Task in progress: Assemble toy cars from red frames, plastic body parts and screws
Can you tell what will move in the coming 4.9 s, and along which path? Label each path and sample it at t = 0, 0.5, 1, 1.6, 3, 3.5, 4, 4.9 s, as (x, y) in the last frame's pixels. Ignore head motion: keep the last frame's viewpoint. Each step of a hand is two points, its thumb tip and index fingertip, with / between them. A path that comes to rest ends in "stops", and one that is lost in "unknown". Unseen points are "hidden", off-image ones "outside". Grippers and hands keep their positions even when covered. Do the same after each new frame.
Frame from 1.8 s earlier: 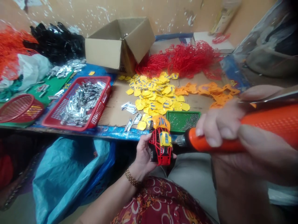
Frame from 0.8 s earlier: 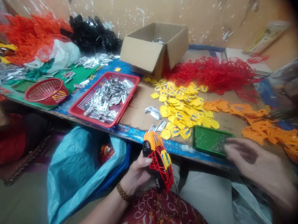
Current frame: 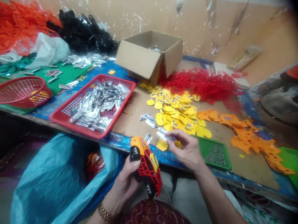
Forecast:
toy car with red frame and orange hood: (146, 167) (154, 150) (159, 156) (158, 155) (162, 155) (162, 155) (166, 155) (167, 155)
silver side panel: (163, 134) (167, 158) (170, 160) (169, 160) (173, 159) (172, 160) (176, 159) (176, 162)
left hand: (141, 161)/(145, 150) (162, 156)/(151, 139) (167, 160)/(156, 145) (165, 157)/(153, 143) (172, 160)/(160, 144) (172, 158)/(161, 146) unknown
right hand: (168, 140)/(164, 138) (175, 164)/(173, 161) (177, 168)/(172, 160) (177, 166)/(172, 160) (182, 167)/(175, 163) (181, 167)/(177, 169) (183, 168)/(177, 170) (181, 173)/(181, 177)

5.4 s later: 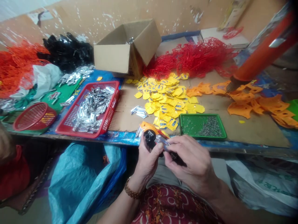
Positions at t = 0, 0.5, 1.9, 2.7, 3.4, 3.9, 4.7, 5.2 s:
toy car with red frame and orange hood: (155, 139) (154, 139) (156, 140) (155, 139) (156, 140) (155, 140) (164, 141) (169, 142)
silver side panel: (163, 142) (162, 143) (164, 143) (163, 143) (165, 143) (164, 143) (166, 143) (172, 146)
right hand: (170, 151)/(167, 153) (168, 150)/(165, 152) (173, 151)/(169, 154) (169, 151)/(167, 156) (174, 153)/(171, 156) (173, 151)/(170, 155) (175, 151)/(175, 145) (173, 155)/(180, 150)

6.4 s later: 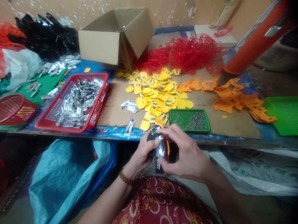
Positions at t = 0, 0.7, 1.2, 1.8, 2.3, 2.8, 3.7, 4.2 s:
toy car with red frame and orange hood: (160, 148) (161, 147) (162, 147) (162, 146) (156, 136) (155, 136) (156, 132) (158, 130)
silver side panel: (161, 147) (164, 149) (166, 148) (170, 149) (164, 141) (166, 142) (168, 135) (169, 135)
left hand: (161, 141)/(160, 134) (164, 144)/(160, 134) (167, 147)/(160, 132) (171, 146)/(160, 132) (162, 136)/(151, 128) (165, 140)/(150, 127) (169, 141)/(147, 124) (170, 139)/(148, 122)
right hand: (162, 155)/(156, 135) (169, 155)/(161, 140) (171, 155)/(162, 138) (174, 156)/(166, 140) (167, 151)/(164, 139) (172, 150)/(165, 145) (171, 150)/(168, 142) (170, 149)/(168, 140)

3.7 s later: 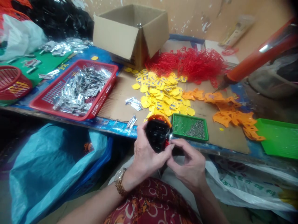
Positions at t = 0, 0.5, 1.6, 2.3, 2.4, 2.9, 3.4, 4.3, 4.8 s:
toy car with red frame and orange hood: (158, 133) (161, 131) (163, 128) (161, 140) (163, 145) (166, 150) (165, 150) (162, 145) (162, 147)
silver side panel: (170, 137) (171, 137) hidden (169, 142) (168, 149) (168, 156) (166, 155) (165, 147) (165, 149)
left hand: (170, 143)/(151, 123) (171, 141)/(153, 121) (170, 138)/(156, 121) (169, 142)/(159, 124) (169, 144)/(163, 128) (171, 150)/(168, 135) (168, 145)/(166, 139) (166, 146)/(161, 131) (166, 143)/(164, 133)
right hand: (170, 152)/(169, 143) (169, 151)/(169, 142) (168, 149)/(168, 142) (169, 147)/(174, 135) (166, 147)/(170, 131) (170, 149)/(174, 138) (168, 147)/(174, 136) (168, 155)/(165, 143) (166, 156)/(166, 145)

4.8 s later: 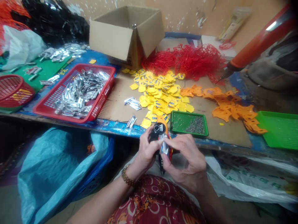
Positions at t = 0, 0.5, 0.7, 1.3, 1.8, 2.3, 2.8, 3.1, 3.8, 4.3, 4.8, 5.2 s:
toy car with red frame and orange hood: (161, 144) (163, 147) (162, 145) (165, 144) (163, 144) (163, 147) (164, 176) (159, 192) (157, 207) (157, 197) (159, 194) (162, 184)
silver side panel: (164, 146) (166, 144) (165, 143) (169, 146) (165, 140) (155, 144) (159, 178) (157, 191) (159, 207) (160, 201) (163, 198) (165, 185)
left hand: (165, 140)/(163, 131) (165, 139)/(160, 132) (165, 138)/(161, 133) (168, 144)/(162, 133) (164, 137)/(157, 128) (152, 139)/(167, 137) (158, 167)/(166, 151) (159, 182)/(164, 166) (159, 199)/(169, 177) (162, 197)/(169, 175) (163, 192)/(168, 176) (166, 181)/(168, 169)
right hand: (166, 153)/(165, 142) (170, 157)/(169, 141) (169, 157)/(168, 138) (166, 155)/(172, 137) unknown

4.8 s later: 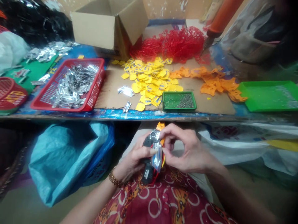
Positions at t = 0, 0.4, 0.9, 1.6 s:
toy car with red frame and orange hood: (154, 154) (156, 149) (158, 150) (161, 148)
silver side panel: (157, 156) (159, 148) (160, 148) (163, 148)
left hand: (157, 151)/(161, 141) (159, 145)/(161, 138) (163, 147)/(167, 137) (165, 140)/(164, 132)
right hand: (167, 150)/(160, 141) (161, 160)/(158, 143) (159, 162)/(160, 144) (164, 162)/(166, 143)

